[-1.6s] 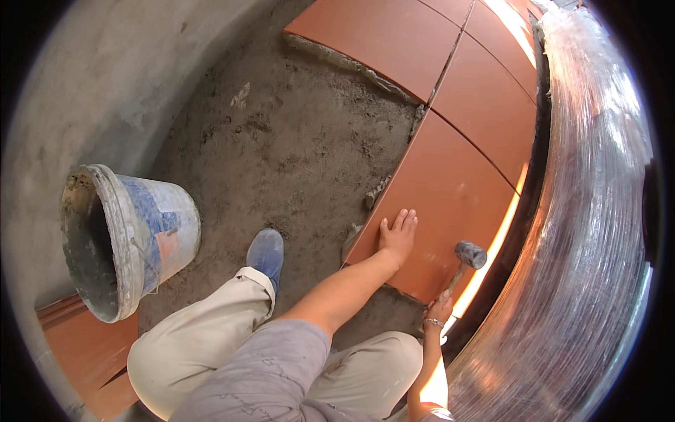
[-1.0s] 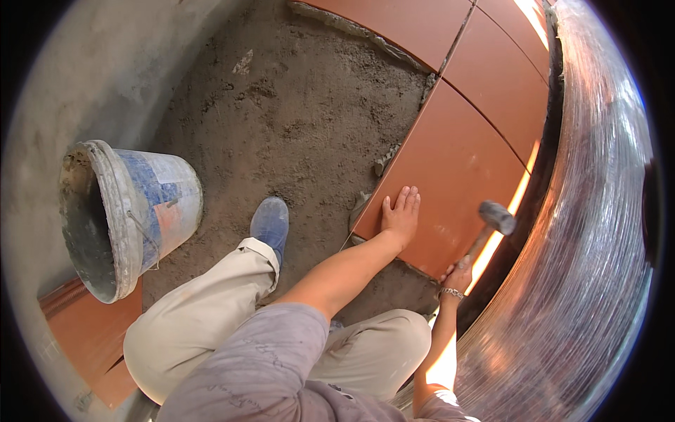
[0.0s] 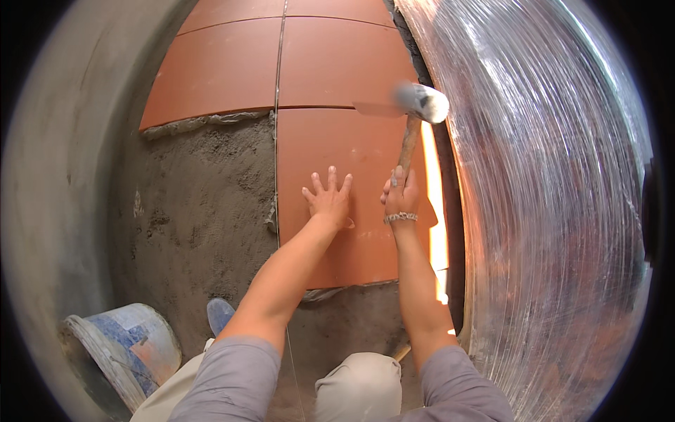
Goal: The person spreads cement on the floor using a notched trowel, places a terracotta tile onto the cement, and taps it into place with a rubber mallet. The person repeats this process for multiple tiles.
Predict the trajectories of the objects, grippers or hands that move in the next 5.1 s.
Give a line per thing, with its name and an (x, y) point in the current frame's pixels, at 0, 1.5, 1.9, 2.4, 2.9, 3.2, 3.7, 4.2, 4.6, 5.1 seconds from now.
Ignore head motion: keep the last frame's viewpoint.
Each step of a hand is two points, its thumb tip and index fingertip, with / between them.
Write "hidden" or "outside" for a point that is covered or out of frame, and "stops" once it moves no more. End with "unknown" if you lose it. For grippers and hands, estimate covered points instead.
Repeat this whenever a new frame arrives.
rubber mallet with wooden handle: (413, 124) (423, 143) (426, 149) (427, 160) (414, 176) (422, 181) (415, 198) (414, 204) (411, 225) (413, 246)
left hand: (347, 227)/(343, 179) (343, 227)/(344, 177) (344, 226)/(345, 176) (345, 225)/(344, 175) (347, 237)/(338, 206) (343, 260)/(334, 235) stops
right hand: (393, 173)/(387, 184) (415, 176)/(417, 188) (423, 178)/(420, 191) (423, 186)/(422, 200) (418, 207)/(415, 221) (421, 215)/(416, 230) (420, 226)/(419, 241) (418, 234)/(417, 251) (418, 255)/(418, 270) (417, 275)/(419, 289)

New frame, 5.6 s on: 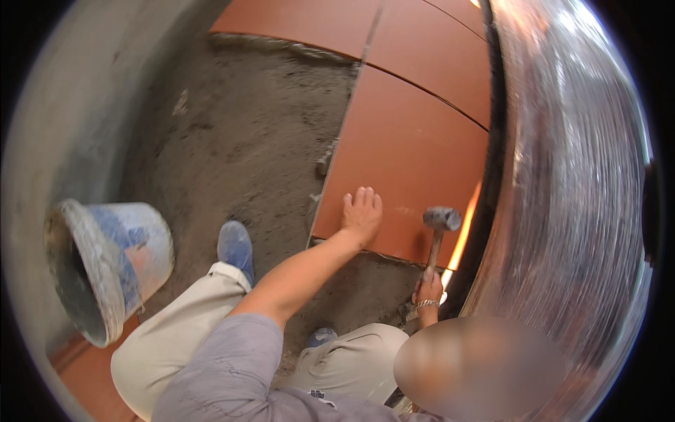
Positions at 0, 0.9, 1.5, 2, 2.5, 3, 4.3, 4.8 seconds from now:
rubber mallet with wooden handle: (438, 234) (441, 238) (458, 211) (448, 168) (471, 168) (455, 159) (447, 174) (438, 169)
left hand: (376, 220)/(378, 190) (389, 217)/(408, 176) (390, 220)/(407, 176) (392, 221)/(408, 177) (393, 222)/(409, 179) (394, 221)/(410, 180) (374, 223)/(371, 190) (374, 223)/(371, 190)
right hand: (431, 265)/(423, 276) (424, 266)/(420, 271) (436, 241)/(430, 246) (441, 195)/(436, 207) (450, 192)/(442, 200) (443, 193)/(436, 204) (443, 198)/(437, 214) (436, 197)/(434, 212)

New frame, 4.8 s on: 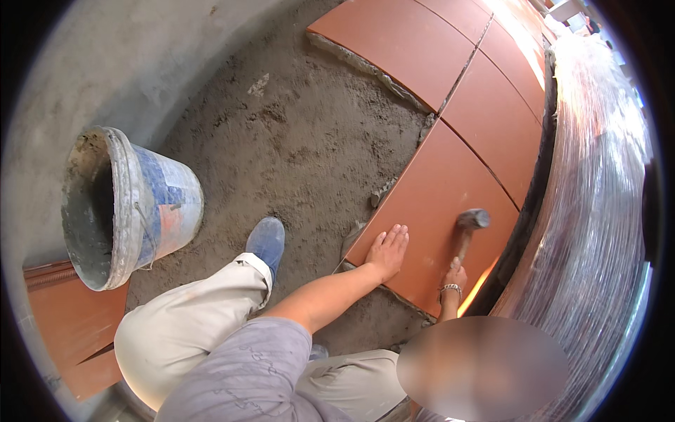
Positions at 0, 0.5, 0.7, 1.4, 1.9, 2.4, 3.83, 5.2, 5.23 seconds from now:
rubber mallet with wooden handle: (467, 233) (469, 236) (459, 250) (530, 252) (513, 255) (456, 306) (481, 288) (499, 243) (500, 242)
left hand: (398, 263)/(406, 234) (398, 263)/(406, 233) (399, 263)/(406, 233) (423, 259)/(449, 224) (423, 258)/(450, 222) (423, 255)/(450, 224) (421, 255)/(450, 223) (394, 258)/(403, 228) (391, 258)/(398, 228)
right hand: (458, 257)/(451, 270) (458, 263)/(447, 276) (445, 276)/(438, 289) (479, 270)/(465, 275) (463, 269)/(452, 275) (405, 326)/(402, 331) (442, 302)/(433, 308) (468, 268)/(458, 275) (467, 265)/(456, 272)

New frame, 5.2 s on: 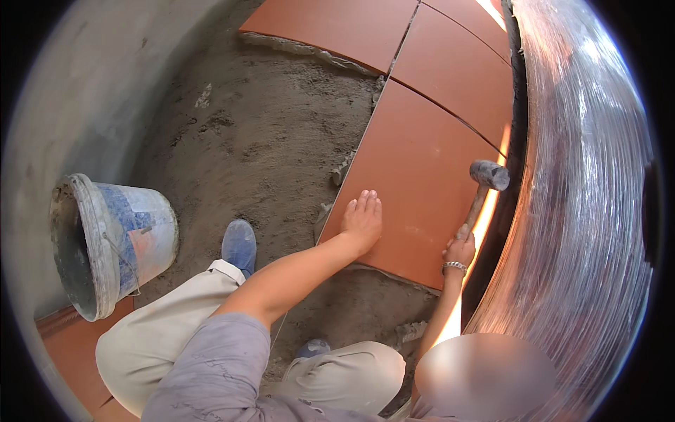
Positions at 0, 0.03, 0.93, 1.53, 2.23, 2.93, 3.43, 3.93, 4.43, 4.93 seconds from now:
rubber mallet with wooden handle: (482, 191) (481, 189) (418, 203) (418, 206) (425, 204) (427, 198) (450, 174) (437, 188) stops
left hand: (377, 232)/(379, 198) (373, 232)/(374, 199) (376, 218)/(376, 202) (379, 224)/(375, 202) (379, 223)/(375, 202) (371, 215)/(371, 202) (374, 216)/(372, 202) (283, 186)/(273, 171) (81, 347)/(74, 353) outside
right hand: (460, 226)/(452, 236) (458, 224)/(449, 233) (418, 234)/(422, 247) (418, 243)/(418, 253) (422, 239)/(422, 249) (422, 234)/(421, 243) (438, 216)/(446, 216) (380, 335)/(392, 336) (369, 338)/(367, 330) (367, 335)/(376, 336)

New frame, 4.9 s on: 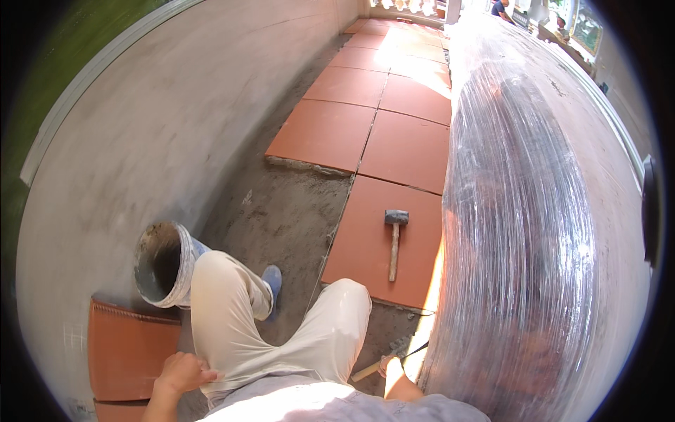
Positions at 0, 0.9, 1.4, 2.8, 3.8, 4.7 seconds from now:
white and blue cement bucket: (169, 264) (169, 264) (176, 267) (181, 288) (180, 284) (183, 278)
notched trowel with wooden handle: (384, 361) (384, 361) hidden (272, 159) (301, 159) (361, 174)
left hand: (218, 375)/(201, 375) (191, 355)/(184, 360) (149, 296)/(144, 303) (149, 307)/(149, 312) (150, 305)/(151, 315) (149, 296)/(148, 306)
right hand: (378, 373)/(386, 372) (390, 354)/(385, 359) (396, 358)/(395, 362) (274, 152)/(280, 149) (312, 148)/(314, 146) (376, 169)/(376, 167)

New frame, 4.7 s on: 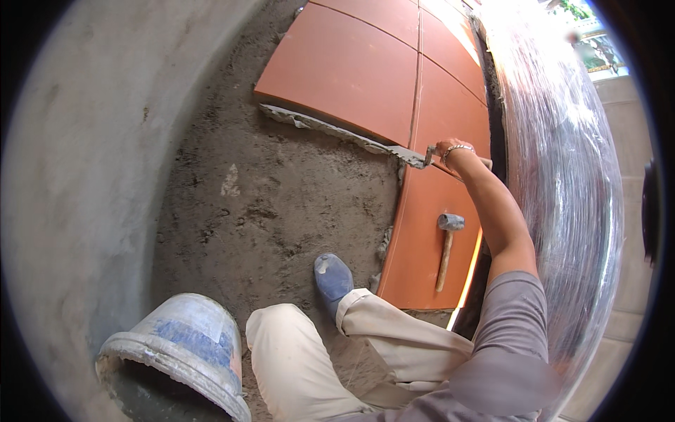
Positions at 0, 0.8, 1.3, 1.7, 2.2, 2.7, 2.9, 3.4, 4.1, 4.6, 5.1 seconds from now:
white and blue cement bucket: (174, 361) (174, 372) (174, 379) (174, 375) (175, 376) (170, 371) (169, 374) (168, 372) (169, 377) (173, 377) (181, 404)
notched trowel with wooden handle: (424, 159) (381, 196) (368, 231) (410, 222) (413, 186) (405, 201) (398, 235) (376, 303) (371, 292) (334, 285) (384, 291)
left hand: (161, 420)/(158, 417) outside/(153, 417) (161, 421)/(157, 405) (160, 420)/(158, 408) outside/(158, 419) (157, 421)/(152, 411) stops
right hand: (449, 163)/(444, 156) (382, 216)/(393, 211) (370, 253)/(376, 244) (399, 212)/(403, 222) (414, 183)/(416, 194) (409, 208)/(409, 214) (408, 251)/(406, 248) (380, 321)/(388, 317) (369, 311)/(379, 304) (338, 310)/(345, 299) (398, 325)/(400, 312)

